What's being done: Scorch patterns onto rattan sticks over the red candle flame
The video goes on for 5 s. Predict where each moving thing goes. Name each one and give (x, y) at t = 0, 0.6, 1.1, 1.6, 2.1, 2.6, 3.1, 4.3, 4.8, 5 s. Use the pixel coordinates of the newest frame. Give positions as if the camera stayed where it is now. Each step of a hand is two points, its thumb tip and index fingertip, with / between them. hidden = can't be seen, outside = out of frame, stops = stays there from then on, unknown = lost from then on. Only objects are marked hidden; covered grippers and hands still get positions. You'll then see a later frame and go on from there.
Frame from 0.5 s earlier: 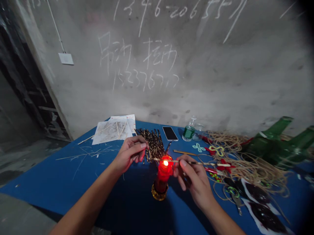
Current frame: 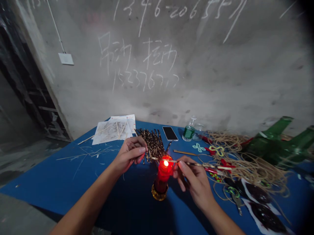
thin rattan stick with scorch marks: (191, 164) (190, 164) (188, 164) (183, 164) (182, 163) (180, 163) (177, 164) (175, 158) (171, 154) (169, 155)
left hand: (146, 150)/(146, 151) (147, 156)/(145, 155) (141, 146)/(145, 154) (138, 143)/(144, 148) (141, 136)/(141, 144) (142, 136)/(142, 145) (142, 136)/(142, 145) (143, 144)/(137, 152) (141, 145)/(131, 152) (141, 143)/(132, 150)
right hand: (179, 160)/(175, 171) (178, 161)/(175, 173) (196, 154)/(179, 164) (193, 153)/(181, 168) (190, 155)/(177, 175) (194, 152)/(180, 168) (184, 156)/(180, 172) (199, 155)/(188, 175) (216, 154)/(201, 174) (209, 154)/(201, 173)

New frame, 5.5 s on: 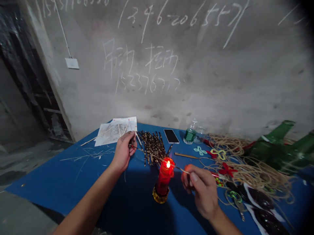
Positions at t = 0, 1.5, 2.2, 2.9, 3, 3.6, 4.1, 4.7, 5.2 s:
thin rattan stick with scorch marks: (164, 161) (157, 154) (157, 153) (155, 151) (155, 151) (153, 150) (151, 150) (148, 148) (146, 148)
left hand: (136, 131)/(134, 140) (133, 130)/(138, 131) (132, 130)/(136, 131) (129, 129)/(133, 131) (128, 129)/(134, 130) (129, 129)/(135, 133) (128, 129)/(133, 134) (126, 129)/(129, 135) (123, 129)/(126, 134)
right hand: (189, 171)/(187, 190) (179, 175)/(182, 192) (181, 174)/(179, 189) (180, 171)/(179, 183) (180, 171)/(179, 183) (180, 169)/(180, 170) (177, 168)/(178, 169) (184, 168)/(179, 167) (188, 169)/(182, 167)

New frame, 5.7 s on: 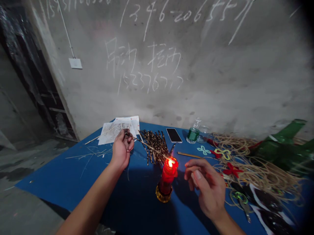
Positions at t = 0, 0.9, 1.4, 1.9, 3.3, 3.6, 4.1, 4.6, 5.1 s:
right hand: (193, 170)/(187, 167) (195, 169)/(188, 165) (202, 165)/(196, 169) (207, 165)/(202, 175) (209, 165)/(202, 178) stops

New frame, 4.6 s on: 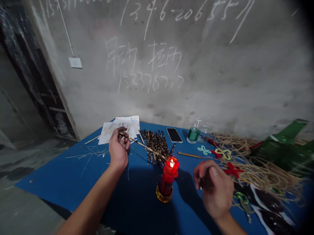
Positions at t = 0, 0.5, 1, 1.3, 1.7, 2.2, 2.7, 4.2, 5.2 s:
thin rattan stick with scorch marks: (145, 147) (146, 147) (146, 147) (149, 148) (152, 150) (153, 150) (154, 151) (162, 155) (164, 156)
left hand: (121, 129)/(125, 130) (122, 129)/(126, 130) (122, 128)/(126, 130) (127, 129)/(129, 131) (129, 131)/(132, 132) (130, 129)/(134, 132) (132, 128)/(136, 133) (136, 130)/(138, 137) (137, 130)/(139, 138)
right hand: (211, 165)/(201, 178) (211, 164)/(201, 178) (211, 165)/(201, 179) (217, 169)/(207, 192) (216, 168)/(206, 189) (217, 168)/(207, 189) (218, 168)/(208, 189) (228, 162)/(215, 177) (224, 159)/(213, 173)

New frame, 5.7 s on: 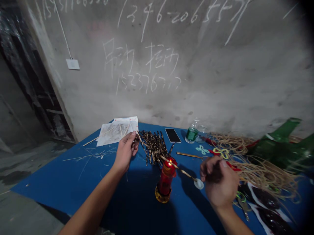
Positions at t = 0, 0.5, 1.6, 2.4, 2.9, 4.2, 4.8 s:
thin rattan stick with scorch marks: (163, 157) (164, 158) (169, 162) (175, 165) (178, 167) (176, 167) (172, 164)
left hand: (137, 131)/(139, 139) (138, 132)/(140, 140) (142, 133)/(143, 143) (145, 137)/(145, 147) (147, 138)/(146, 148) (144, 136)/(147, 146) (140, 134)/(142, 147)
right hand: (221, 159)/(210, 173) (221, 158)/(210, 173) (224, 159)/(210, 175) (226, 166)/(211, 184) (229, 167)/(212, 184) (227, 166)/(208, 184) (208, 177)/(202, 188)

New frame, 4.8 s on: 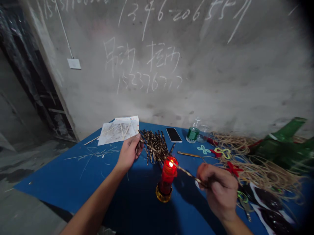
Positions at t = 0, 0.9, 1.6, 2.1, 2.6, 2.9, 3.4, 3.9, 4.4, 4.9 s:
thin rattan stick with scorch marks: (173, 164) (170, 161) (169, 161) (168, 161) (167, 159) (167, 159) (166, 158) (165, 158) stops
left hand: (141, 133)/(142, 147) (140, 135)/(141, 147) (139, 134)/(141, 143) (138, 133)/(140, 143) (136, 132)/(139, 141) (136, 131)/(139, 141) (135, 131)/(139, 141) (134, 130)/(138, 140) (133, 129)/(138, 139) (133, 130)/(139, 136)
right hand: (210, 178)/(204, 188) (201, 166)/(201, 184) (196, 168)/(200, 185) (193, 168)/(197, 184) (193, 169)/(196, 184) (193, 170)/(196, 187) (191, 170)/(195, 187) (190, 170)/(193, 185) (192, 175)/(188, 186) (188, 174)/(186, 184)

